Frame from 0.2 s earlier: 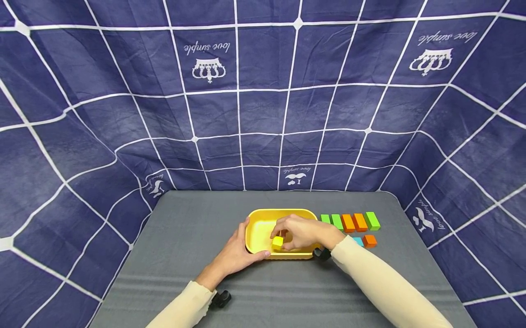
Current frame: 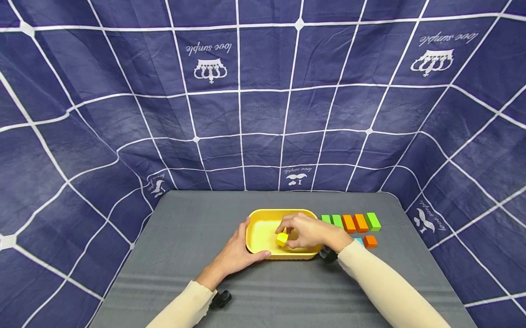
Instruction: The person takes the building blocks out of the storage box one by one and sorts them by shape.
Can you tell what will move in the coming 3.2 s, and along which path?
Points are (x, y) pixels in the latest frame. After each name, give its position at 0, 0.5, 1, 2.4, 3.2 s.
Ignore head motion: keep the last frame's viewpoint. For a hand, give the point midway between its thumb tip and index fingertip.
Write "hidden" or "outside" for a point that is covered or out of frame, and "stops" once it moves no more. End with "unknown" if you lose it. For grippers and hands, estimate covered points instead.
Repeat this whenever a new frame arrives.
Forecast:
small yellow cube block: (282, 239) (295, 229) (312, 226) (374, 231) (383, 238)
right hand: (279, 243) (292, 233) (310, 230) (375, 235) (385, 242)

